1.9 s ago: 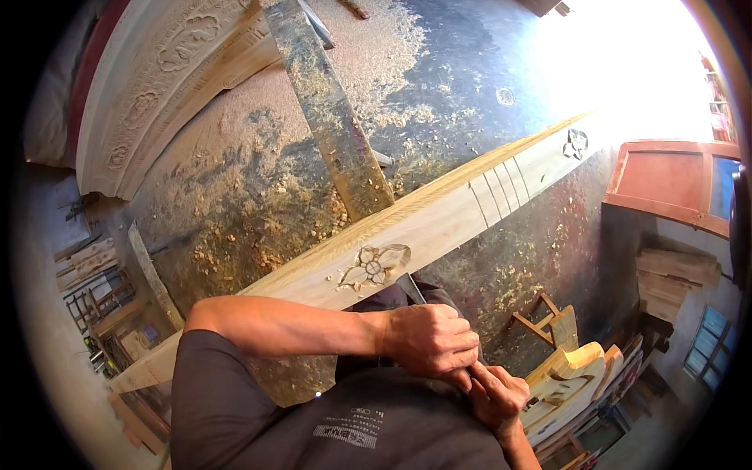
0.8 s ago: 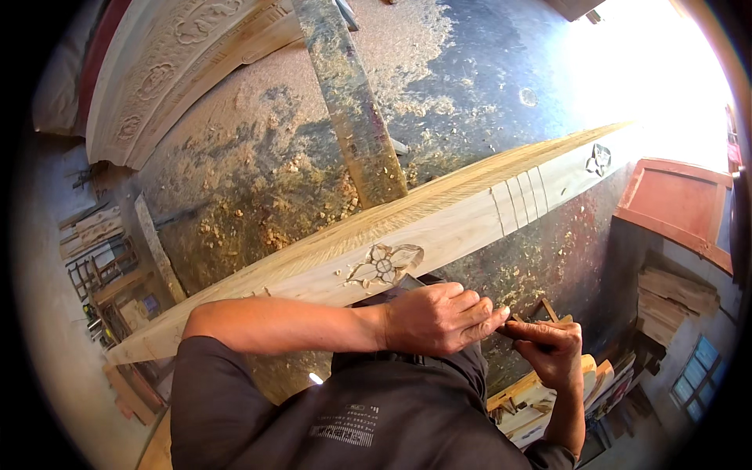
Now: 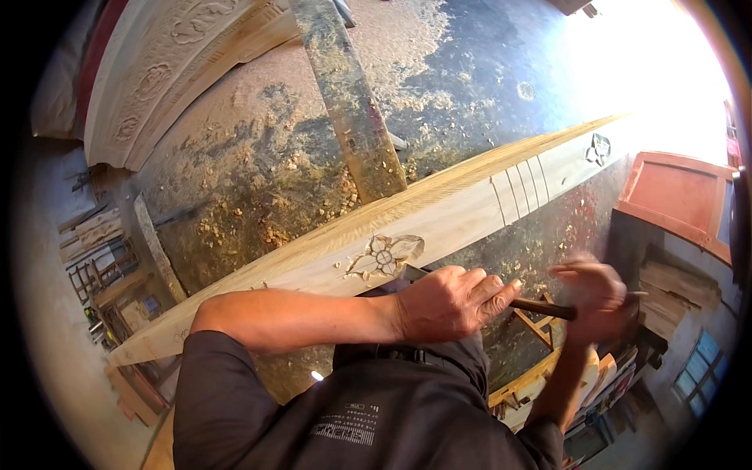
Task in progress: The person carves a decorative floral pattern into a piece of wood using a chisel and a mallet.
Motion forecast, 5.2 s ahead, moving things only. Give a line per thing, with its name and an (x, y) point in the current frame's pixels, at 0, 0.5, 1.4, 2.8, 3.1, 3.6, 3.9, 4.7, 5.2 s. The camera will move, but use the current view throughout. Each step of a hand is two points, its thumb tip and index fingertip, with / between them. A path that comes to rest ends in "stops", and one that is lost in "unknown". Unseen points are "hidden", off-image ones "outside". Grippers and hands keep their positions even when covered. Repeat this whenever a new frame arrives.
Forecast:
wood chisel with dark handle: (491, 294) (488, 281) (492, 295) (493, 287) (492, 281) (496, 265) (494, 271) (493, 263) (493, 253)
left hand: (481, 303)/(517, 280) (480, 291)/(516, 264) (480, 306)/(520, 284) (485, 299)/(520, 271) (481, 292)/(519, 267) (484, 275)/(521, 244) (483, 280)/(520, 250) (480, 271)/(519, 242) (482, 268)/(516, 235)
right hand: (649, 294)/(578, 270) (640, 268)/(582, 254) (634, 280)/(569, 274) (616, 271)/(557, 271) (614, 268)/(556, 261) (621, 223)/(563, 222) (622, 235)/(564, 230) (633, 200)/(557, 199) (648, 194)/(582, 186)

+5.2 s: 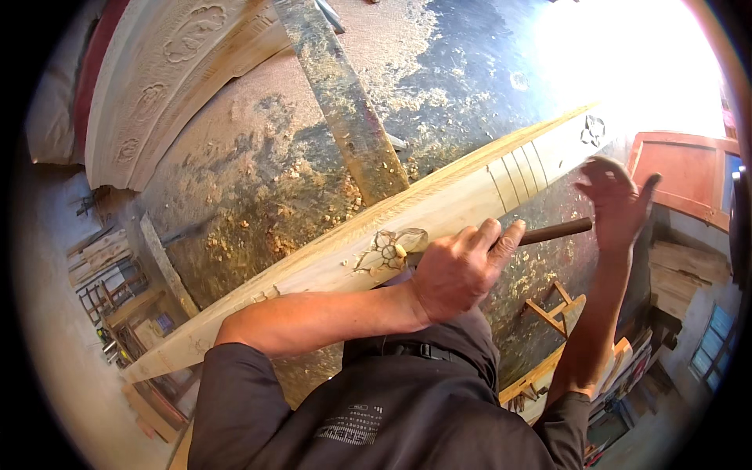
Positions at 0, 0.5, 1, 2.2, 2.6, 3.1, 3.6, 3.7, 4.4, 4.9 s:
wood chisel with dark handle: (498, 241) (502, 287) (493, 304) (486, 302) (486, 298) (487, 309) (484, 312) (483, 309) (487, 304) (495, 292)
left hand: (488, 256)/(519, 221) (495, 286)/(541, 267) (493, 314)/(519, 293) (497, 320)/(517, 295) (497, 314)/(511, 296) (496, 321)/(522, 308) (491, 336)/(519, 313) (491, 335)/(519, 310) (494, 327)/(517, 301) (494, 305)/(525, 281)
right hand: (647, 171)/(581, 168) (643, 212)/(585, 200) (527, 336)/(528, 309) (529, 334)/(519, 310) (529, 328)/(517, 306) (529, 339)/(520, 319) (515, 348)/(511, 324) (516, 346)/(512, 321) (526, 339)/(516, 314) (537, 316)/(523, 293)

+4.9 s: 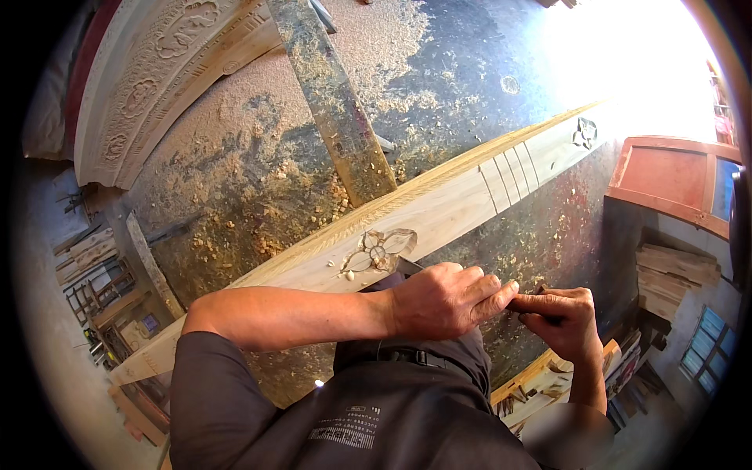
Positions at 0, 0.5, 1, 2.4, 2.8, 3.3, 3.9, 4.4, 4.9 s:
wood chisel with dark handle: (484, 294) (483, 282) (482, 267) (481, 273) (468, 323) (464, 337) (433, 340) (435, 335) (440, 329)
left hand: (484, 307)/(515, 282) (484, 295)/(516, 270) (482, 282)/(518, 254) (488, 290)/(520, 264) (480, 346)/(514, 336) (471, 382)/(499, 351) (441, 383)/(425, 343) (449, 374)/(429, 339) (458, 350)/(435, 331)
right hand: (527, 317)/(513, 294) (524, 304)/(514, 284) (529, 282)/(516, 268) (530, 282)/(521, 266) (498, 343)/(495, 331) (466, 380)/(476, 357) (440, 384)/(449, 365) (450, 379)/(456, 358) (458, 369)/(459, 349)

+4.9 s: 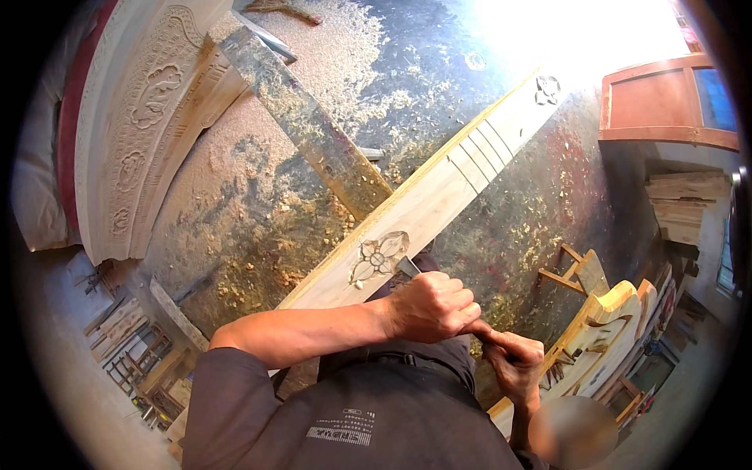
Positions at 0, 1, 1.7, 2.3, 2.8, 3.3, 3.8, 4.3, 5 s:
wood chisel with dark handle: (458, 313) (454, 313) (441, 312) (449, 315) (449, 314) (444, 309) (452, 314) stops
left hand: (479, 328)/(453, 315) (477, 328)/(452, 316) (473, 336)/(438, 324) (472, 344)/(450, 327) (475, 341)/(449, 324) (474, 331)/(448, 319) (474, 357)/(458, 327) (480, 353)/(456, 325) (470, 365)/(466, 328)
right hand: (486, 346)/(481, 327) (484, 349)/(481, 332) (465, 356)/(462, 341) (474, 357)/(468, 337) (472, 355)/(470, 337) (467, 347)/(466, 343) (476, 354)/(474, 334) stops

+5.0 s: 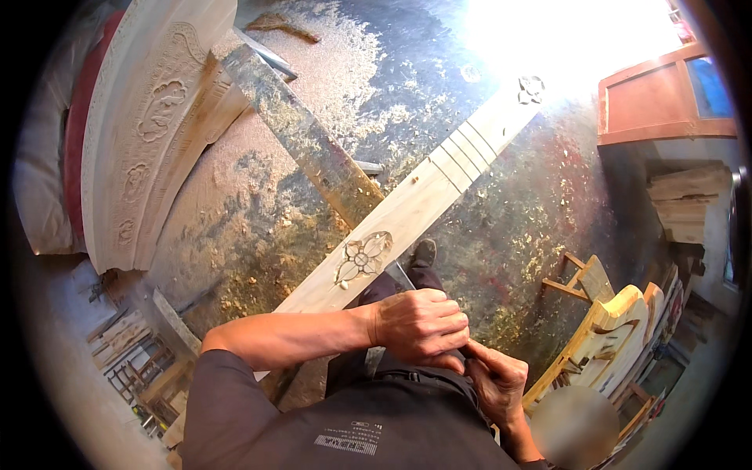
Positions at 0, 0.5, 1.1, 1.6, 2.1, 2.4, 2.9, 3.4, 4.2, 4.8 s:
wood chisel with dark handle: (443, 322) (446, 316) (444, 321) (454, 307) (460, 296) (461, 289) (440, 310) (447, 318) (472, 280) (472, 271)
left hand: (461, 371)/(456, 333) (467, 364)/(451, 327) (463, 372)/(466, 329) (473, 361)/(477, 316) (477, 346)/(490, 292) (478, 338)/(487, 284) (471, 355)/(455, 320) (463, 368)/(467, 331) (477, 295)/(502, 276) (476, 283)/(502, 254)
right hand: (468, 361)/(466, 336) (473, 355)/(471, 330) (479, 354)/(474, 337) (491, 347)/(484, 323) (505, 324)/(494, 302) (508, 313)/(497, 293) (465, 354)/(463, 335) (471, 363)/(473, 337) (531, 296)/(510, 283) (535, 278)/(512, 264)

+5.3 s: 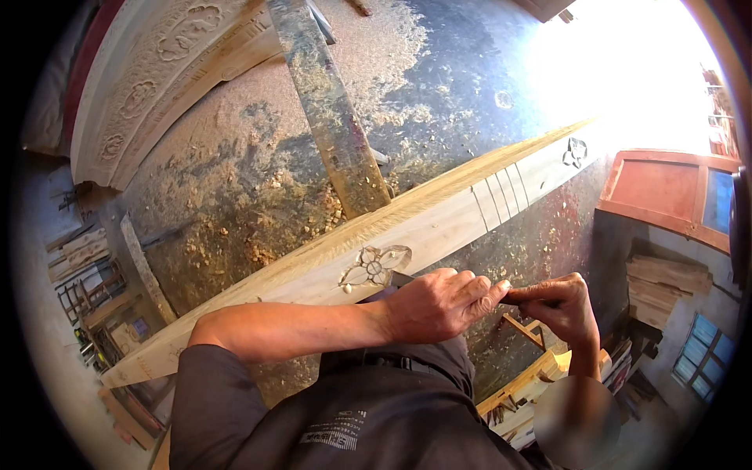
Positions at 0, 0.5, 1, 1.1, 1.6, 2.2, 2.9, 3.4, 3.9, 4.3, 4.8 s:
wood chisel with dark handle: (472, 291) (474, 279) (469, 261) (469, 261) (479, 285) (477, 274) (472, 265) (473, 262) (475, 285) (472, 264) (481, 284)
left hand: (471, 305)/(504, 281) (472, 293)/(501, 260) (467, 275)/(496, 242) (466, 274)/(495, 241) (471, 298)/(510, 270) (472, 287)/(503, 256) (472, 278)/(498, 244) (470, 272)/(501, 242) (475, 297)/(506, 271) (474, 278)/(501, 245) (480, 292)/(512, 267)
right hand: (526, 307)/(512, 292) (522, 286)/(511, 269) (513, 261)/(504, 248) (510, 258)/(500, 245) (524, 293)/(520, 280) (524, 277)/(515, 266) (517, 261)/(508, 252) (517, 261)/(509, 247) (520, 295)/(516, 281) (519, 263)/(512, 252) (530, 288)/(521, 275)

